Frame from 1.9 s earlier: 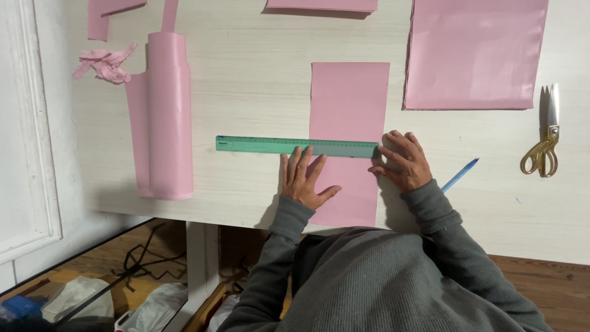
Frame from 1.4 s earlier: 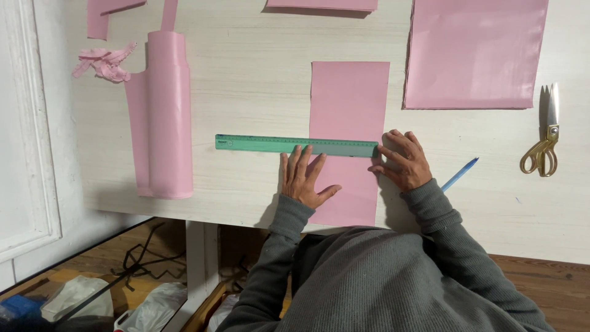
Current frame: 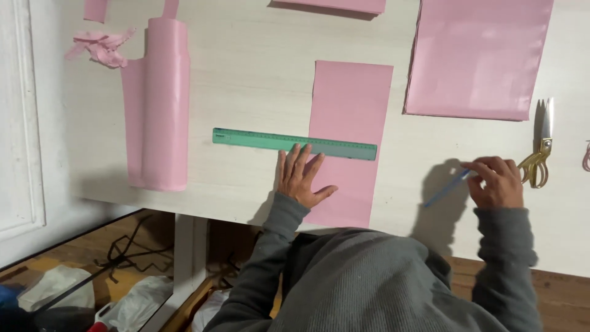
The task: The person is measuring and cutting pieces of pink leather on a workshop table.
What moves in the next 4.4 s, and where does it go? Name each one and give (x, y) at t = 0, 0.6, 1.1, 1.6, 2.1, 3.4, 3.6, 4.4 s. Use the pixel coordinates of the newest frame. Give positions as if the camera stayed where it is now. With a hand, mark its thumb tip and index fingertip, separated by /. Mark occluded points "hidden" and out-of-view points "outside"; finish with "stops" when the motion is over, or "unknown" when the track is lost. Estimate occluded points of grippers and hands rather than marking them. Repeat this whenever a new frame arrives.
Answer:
green transparent ruler: (295, 144) (296, 143) (296, 144) (296, 144) (296, 144) (360, 155) (418, 163) (437, 162)
blue pen: (447, 187) (443, 140) (417, 141) (406, 154) (406, 154) (457, 195) (495, 203) (432, 182)
narrow pink leather piece: (347, 143) (347, 143) (347, 143) (347, 143) (347, 143) (346, 145) (341, 144) (326, 143)
left hand: (336, 188)/(321, 154) (337, 188)/(321, 153) (336, 189)/(320, 154) (336, 189)/(320, 154) (336, 189)/(320, 155) (333, 189)/(321, 154) (332, 187)/(320, 152) (316, 186)/(305, 153)
right hand: (479, 173)/(465, 163) (419, 153)/(423, 149) (419, 126)/(400, 131) (386, 149)/(399, 148) (385, 150)/(398, 148) (438, 187)/(437, 171) (499, 186)/(502, 177) (418, 172)/(410, 158)

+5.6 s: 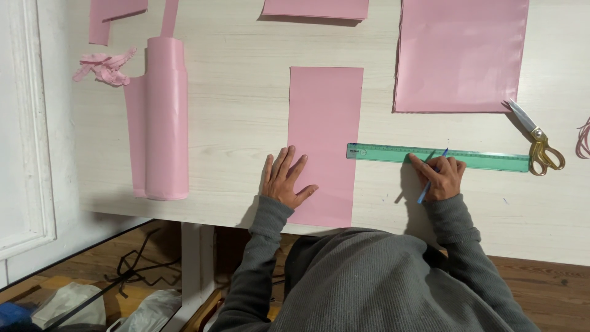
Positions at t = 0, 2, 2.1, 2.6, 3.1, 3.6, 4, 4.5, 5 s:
blue pen: (432, 176) (431, 176) (445, 178) (495, 132) (520, 73) (520, 70) (511, 76) (504, 91) (378, 181)
narrow pink leather piece: (323, 146) hidden outside (420, 32) (418, 37) (411, 40) (396, 53) (251, 123) (214, 155)
wide pink leather sheet: (459, 51) (459, 51) (459, 51) (459, 51) (500, 8) (493, 10) (473, 26) (459, 37) (351, 125)
right hand: (417, 166)/(412, 155) (411, 170)/(420, 151) (431, 161)/(436, 143) (494, 116)/(500, 106) (475, 70)/(505, 71) (475, 67)/(501, 70) (485, 68)/(495, 74) (482, 85)/(476, 83) (375, 179)/(373, 166)

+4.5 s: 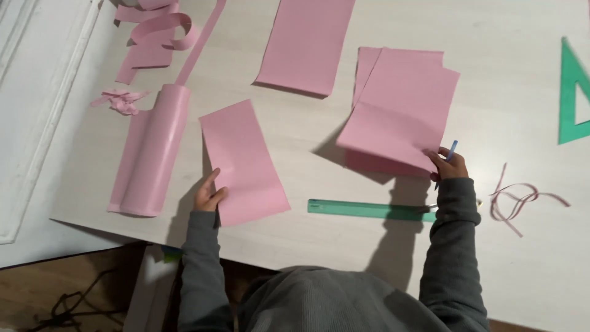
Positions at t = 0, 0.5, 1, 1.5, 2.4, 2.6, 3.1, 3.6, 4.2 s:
blue pen: (447, 160) (348, 229) (331, 231) (331, 231) (330, 230) (322, 209) (304, 191) stops
narrow pink leather piece: (242, 163) (198, 182) (268, 210) (267, 187) (267, 194) (267, 184) (264, 175) stops
wide pink leather sheet: (403, 113) (318, 169) (264, 159) (274, 135) (273, 183) (260, 174) (260, 155) (256, 149) (252, 156)
left hand: (229, 188)/(221, 169) (182, 187)/(176, 163) (254, 203)/(255, 177) (253, 201)/(244, 164) (255, 223)/(243, 194) (255, 213)/(244, 183) (258, 212)/(244, 178) (257, 209)/(244, 170) (256, 210)/(243, 172)
right hand: (429, 154)/(426, 153) (345, 227)/(345, 216) (325, 229)/(338, 205) (337, 231)/(341, 204) (323, 227)/(329, 204) (308, 216)/(316, 193) (294, 190)/(296, 165) (290, 194)/(295, 165) (289, 195)/(296, 168)

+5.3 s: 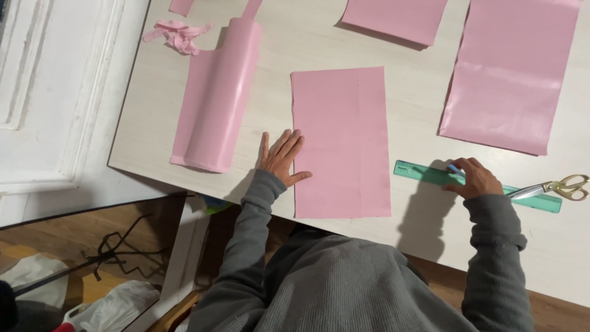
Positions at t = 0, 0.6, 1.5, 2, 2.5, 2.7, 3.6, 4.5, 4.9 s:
green transparent ruler: (477, 186) (469, 185) (436, 182) (428, 177) (424, 177) (424, 164) (361, 146) stops
blue pen: (459, 172) (454, 168) (412, 180) (413, 179) (410, 178) (415, 167) stops
narrow pink leather piece: (327, 143) (326, 142) (343, 114) outside (391, 21) stops
left hand: (311, 176)/(300, 138) (311, 176)/(298, 137) (316, 114)/(319, 86) outside outside outside (326, 191)/(315, 150) stops
right hand: (444, 188)/(452, 166) (437, 187)/(444, 165) (405, 198)/(407, 170) (405, 191)/(411, 171) (404, 187)/(409, 172) (410, 169)/(409, 163) (391, 166)/(403, 147) (400, 166)/(396, 152) (398, 166)/(395, 152)

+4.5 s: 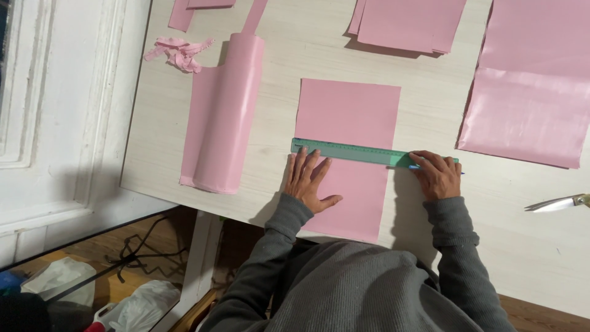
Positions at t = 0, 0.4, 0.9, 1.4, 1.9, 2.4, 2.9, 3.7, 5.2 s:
green transparent ruler: (375, 156) (375, 156) (352, 158) (334, 159) (323, 161) stops
blue pen: (433, 170) (432, 171) (410, 170) (390, 174) (416, 177) (441, 177) (442, 178) (442, 170) (430, 214)
wide pink leather sheet: (342, 160) (342, 160) (363, 163) (370, 166) (368, 165) (389, 164) stops
left hand: (340, 199)/(328, 159) (341, 199)/(327, 158) (355, 210)/(352, 172) (364, 212)/(360, 175) (353, 213)/(341, 169) (350, 213)/(341, 169) (349, 215)/(341, 169) (347, 213)/(340, 168) (343, 216)/(338, 171)
right hand: (418, 169)/(413, 156) (415, 170)/(412, 156) (396, 173)/(390, 157) (376, 176)/(371, 160) (377, 190)/(398, 153) (399, 199)/(421, 157) (398, 198)/(421, 157) (430, 163)/(427, 163) (433, 196)/(419, 178)

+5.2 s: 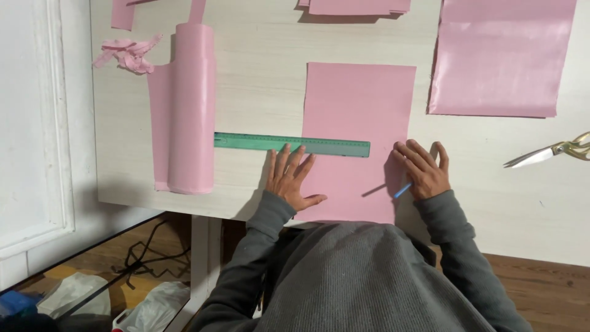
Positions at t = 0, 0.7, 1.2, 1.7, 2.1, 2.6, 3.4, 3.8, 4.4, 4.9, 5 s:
green transparent ruler: (290, 145) (299, 147) (299, 147) (318, 147) (341, 149) (422, 144) (425, 149) stops
blue pen: (410, 185) (400, 185) (399, 185) (399, 184) (421, 193) (459, 184) (396, 176) (401, 178) (401, 181) stops
narrow pink leather piece: (350, 6) (350, 6) (350, 6) (350, 6) (350, 6) (350, 6) outside outside outside outside outside
wide pink leather sheet: (355, 143) (352, 141) (316, 135) stops
left hand: (324, 200)/(312, 156) (357, 203)/(358, 159) (355, 198)/(346, 156) (354, 202)/(358, 162) (348, 201)/(346, 166) (321, 161)/(311, 133) outside unknown
right hand: (412, 167)/(395, 151) (395, 171)/(389, 148) (395, 169)/(385, 149) (393, 168)/(386, 148) (416, 181)/(409, 158) (472, 171)/(461, 150) (401, 160)/(391, 142) (409, 159)/(397, 143) (408, 161)/(396, 146) (406, 166)/(397, 149) (406, 166)/(397, 149)

